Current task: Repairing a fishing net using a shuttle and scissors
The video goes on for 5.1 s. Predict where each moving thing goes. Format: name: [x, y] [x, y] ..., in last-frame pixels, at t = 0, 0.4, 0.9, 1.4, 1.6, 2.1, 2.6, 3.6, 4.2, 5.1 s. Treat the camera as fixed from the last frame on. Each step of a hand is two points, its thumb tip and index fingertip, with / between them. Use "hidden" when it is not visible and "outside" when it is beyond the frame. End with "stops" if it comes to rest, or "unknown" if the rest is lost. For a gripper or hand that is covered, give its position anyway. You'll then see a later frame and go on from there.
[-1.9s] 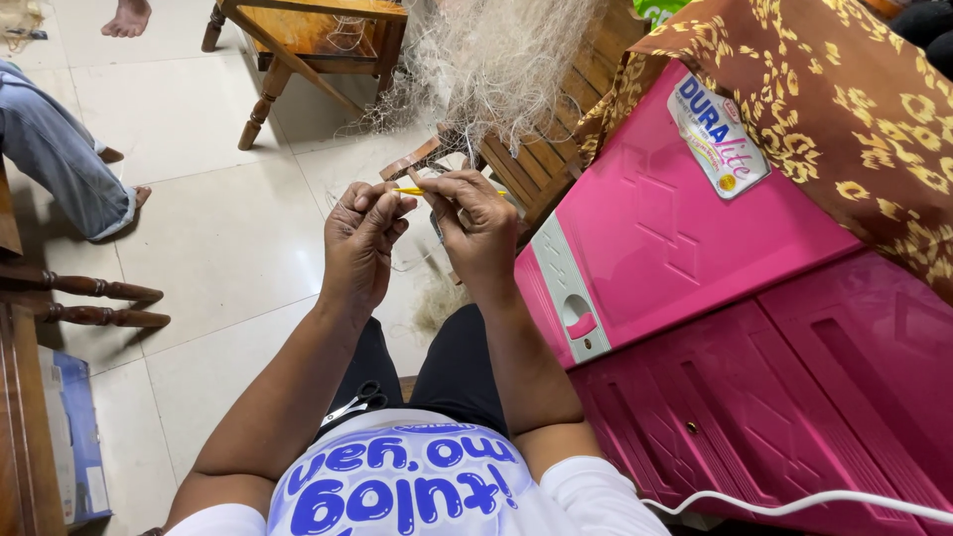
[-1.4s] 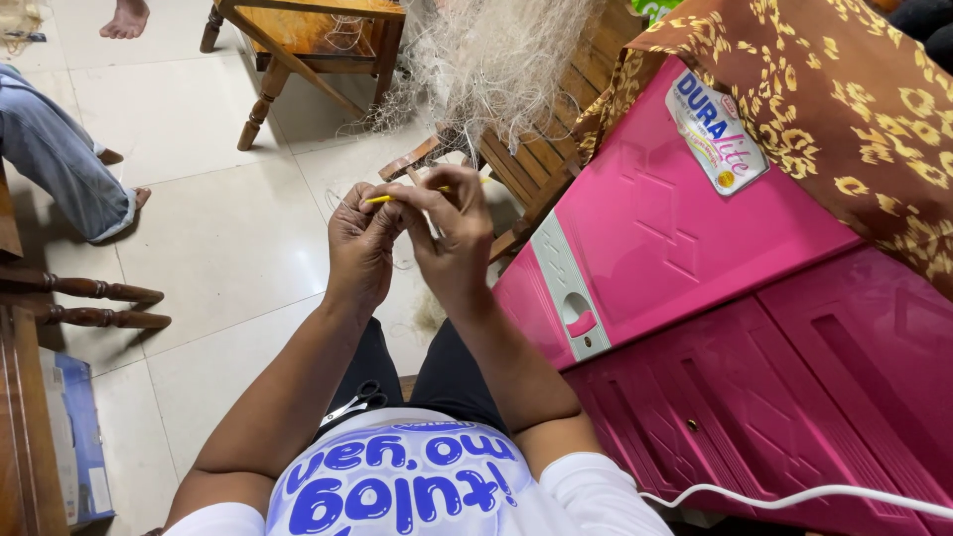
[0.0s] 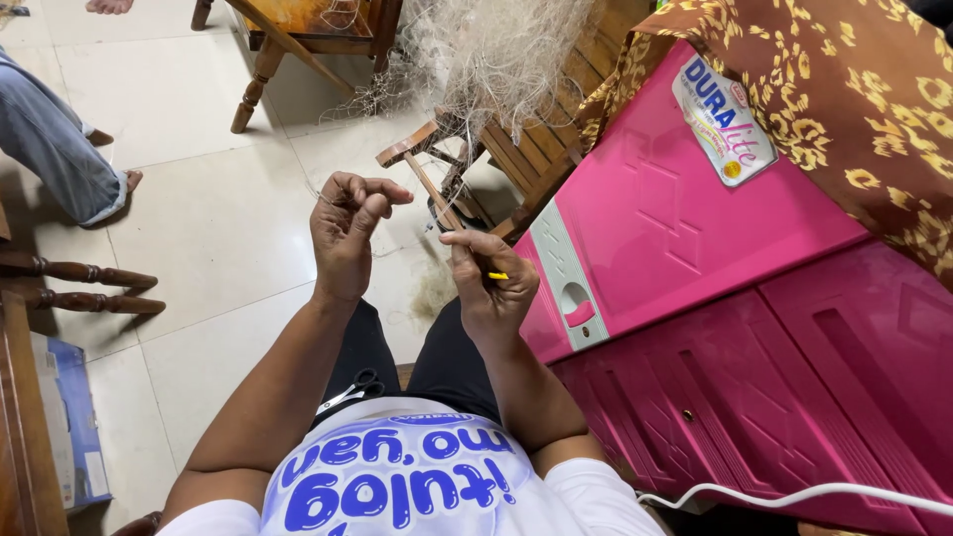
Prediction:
yellow netting shuttle: [496, 275] [497, 290] [442, 276] [457, 215] [457, 212] [457, 212] [456, 219] [441, 223] [459, 244] [471, 277]
white fishing net: [488, 57] [490, 55] [496, 56] [499, 60] stops
left hand: [380, 195]/[361, 201] [393, 200]/[373, 212] [398, 203]/[362, 198] [404, 200]/[375, 208] [407, 199]/[383, 215] [394, 190]/[385, 212] [400, 196]/[387, 210] [381, 175]/[397, 210] [416, 199]/[407, 212] [421, 207]/[393, 211]
right hand: [452, 246]/[440, 245] [447, 257]/[440, 256] [406, 277]/[391, 255] [456, 202]/[453, 197] [450, 199]/[455, 197] [450, 200]/[458, 197] [449, 206]/[459, 205] [435, 215]/[443, 218] [473, 274]/[455, 242] [428, 239]/[421, 234]

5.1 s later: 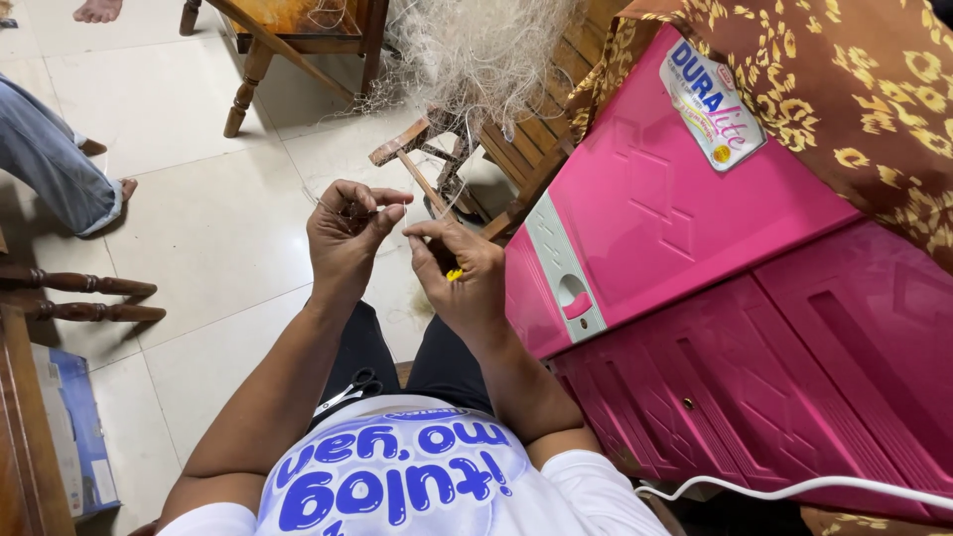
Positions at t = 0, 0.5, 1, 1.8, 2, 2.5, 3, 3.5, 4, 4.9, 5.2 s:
yellow netting shuttle: [454, 274] [475, 230] [421, 266] [433, 268] [432, 264] [474, 236] [413, 139] [460, 106] [511, 69] [404, 97] [392, 117]
white fishing net: [476, 57] [482, 41] [481, 43] [478, 44] [478, 39] [472, 33] [469, 25] [469, 25] [464, 24] [470, 23] [471, 30]
left hand: [403, 205]/[375, 210] [345, 179]/[348, 186] [340, 170]/[354, 174] [292, 172]/[308, 179] [267, 174]/[284, 186] [280, 191]/[300, 216] [276, 209]/[294, 222] [299, 220]/[303, 188] [310, 216]/[286, 156] [329, 229]/[300, 160] [325, 230]/[298, 157]
right hand: [409, 237]/[401, 232] [433, 210]/[425, 182] [417, 241]/[380, 224] [429, 241]/[397, 228] [427, 238]/[393, 224] [455, 235]/[438, 181] [455, 130]/[419, 128] [464, 120]/[455, 104] [495, 85]/[483, 84] [392, 122]/[381, 137] [378, 142]/[368, 158]

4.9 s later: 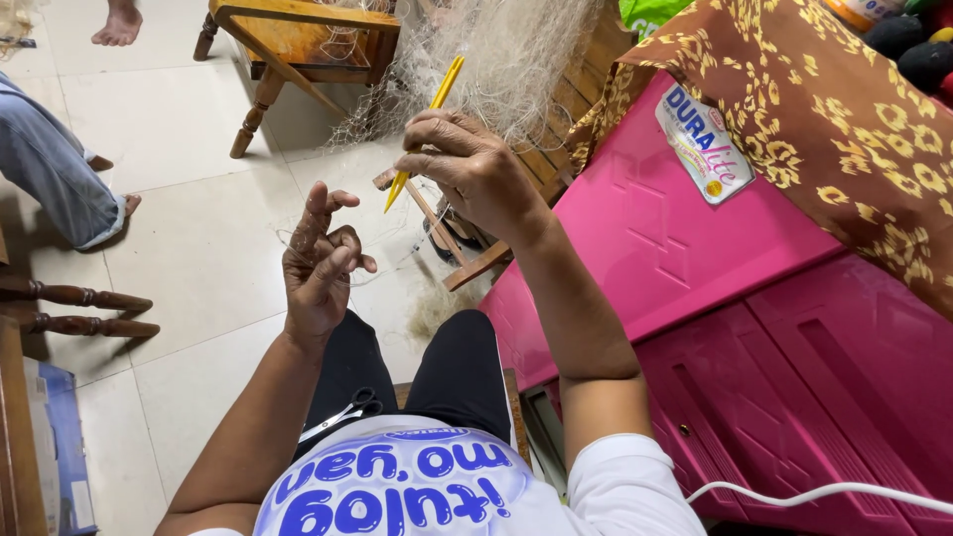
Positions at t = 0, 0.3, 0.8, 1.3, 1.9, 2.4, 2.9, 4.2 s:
yellow netting shuttle: [424, 132] [413, 150] [405, 167] [281, 393] [284, 398] [334, 362] [423, 203] [396, 217]
left hand: [343, 250]/[320, 185] [340, 252]/[319, 183] [328, 256]/[320, 187] [336, 247]/[332, 190] [378, 243]/[342, 176] [364, 228]/[330, 173] [367, 226]/[328, 178] [377, 232]/[343, 184]
right hand: [412, 155]/[401, 168] [399, 172]/[389, 186] [387, 205]/[369, 217] [275, 426]/[252, 434] [269, 448]/[251, 448] [321, 413]/[287, 404] [417, 203]/[410, 191] [387, 216]/[383, 202]

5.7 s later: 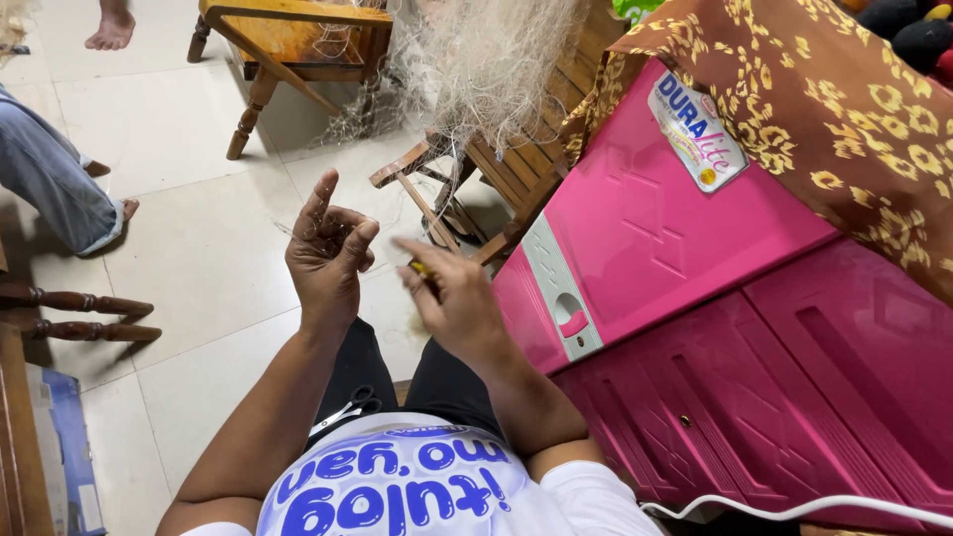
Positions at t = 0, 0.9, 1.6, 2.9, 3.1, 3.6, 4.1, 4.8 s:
yellow netting shuttle: [421, 270] [410, 307] [448, 292] [457, 306] [456, 311] [445, 203] [426, 231] [449, 226]
left hand: [373, 224]/[328, 176] [386, 223]/[300, 160] [392, 227]/[310, 163] [370, 222]/[302, 157] [373, 222]/[312, 155] [389, 222]/[329, 155] [394, 215]/[319, 149] [380, 214]/[293, 141]
right hand: [404, 271]/[395, 237] [369, 295]/[357, 252] [416, 282]/[403, 246] [400, 314]/[375, 300] [407, 310]/[381, 295] [400, 193]/[389, 190] [393, 188]/[385, 196] [403, 217]/[400, 218]

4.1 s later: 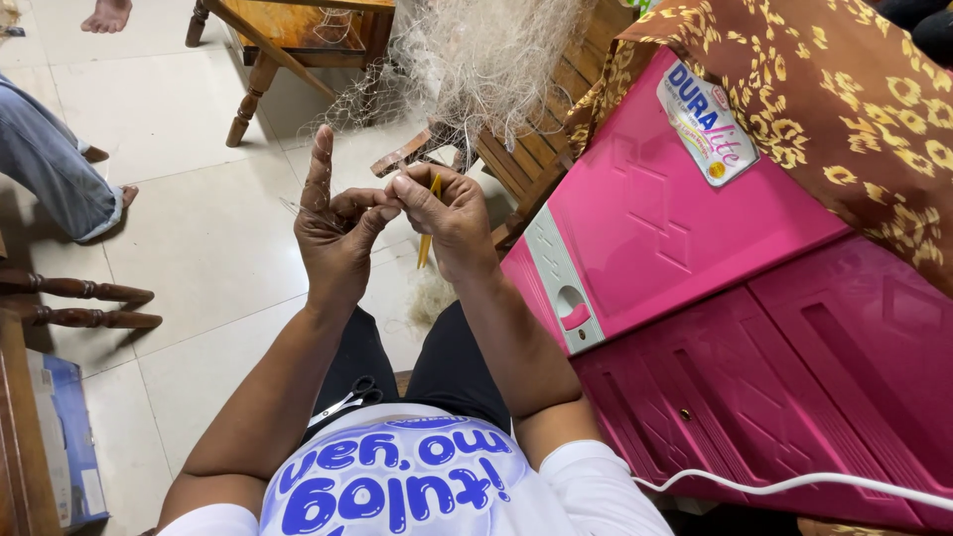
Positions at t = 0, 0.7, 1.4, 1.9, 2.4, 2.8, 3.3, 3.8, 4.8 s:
yellow netting shuttle: [429, 220] [453, 216] [418, 276] [428, 272] [412, 207] [412, 201] [425, 209] [416, 201] [426, 346]
left hand: [397, 205]/[320, 135] [382, 203]/[293, 126] [368, 214]/[307, 137] [360, 217]/[310, 143] [411, 243]/[338, 148] [412, 240]/[340, 152] [333, 184]/[361, 152] [332, 194]/[372, 158] [392, 194]/[320, 140]
right hand: [395, 176]/[387, 184] [406, 206]/[403, 207] [399, 284]/[368, 249] [422, 259]/[398, 220] [411, 215]/[409, 192] [408, 202]/[408, 187] [407, 203]/[405, 190] [398, 195]/[405, 176] [383, 404]/[370, 417]

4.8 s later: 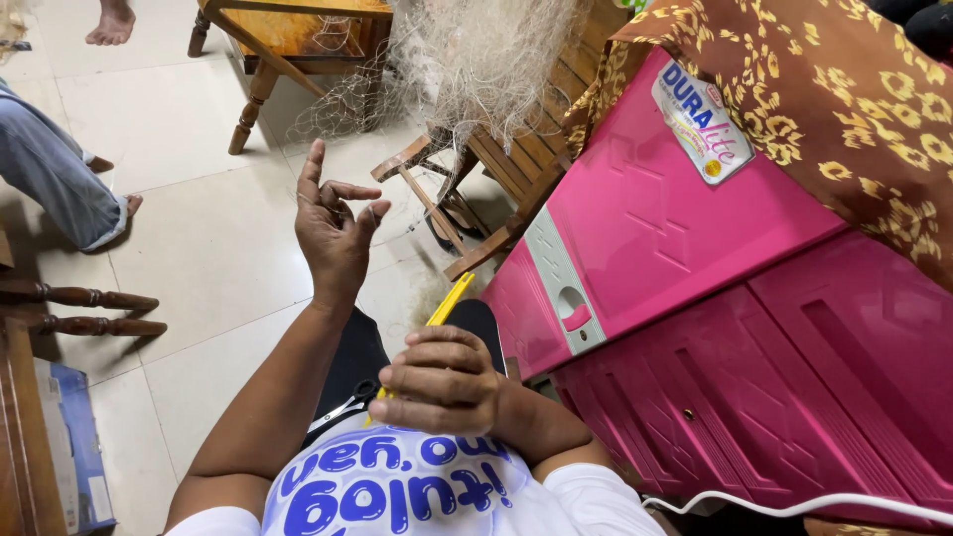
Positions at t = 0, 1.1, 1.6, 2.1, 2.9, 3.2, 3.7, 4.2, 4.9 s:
yellow netting shuttle: [420, 347] [421, 212] [417, 212] [400, 205] [581, 193] [613, 206] [505, 260] [467, 164] [457, 162]
left hand: [388, 198]/[316, 146] [317, 195]/[343, 151] [303, 189]/[355, 154] [315, 185]/[368, 154] [372, 195]/[325, 145] [375, 192]/[301, 131] [373, 168]/[337, 127] [358, 168]/[336, 135] [342, 167]/[328, 137]
right hand: [378, 405]/[365, 418] [397, 204]/[398, 191] [394, 206]/[397, 195] [384, 201]/[382, 184] [625, 207]/[640, 196] [662, 220]/[684, 211] [456, 282]/[439, 292] [410, 166]/[403, 162] [403, 163]/[400, 161]

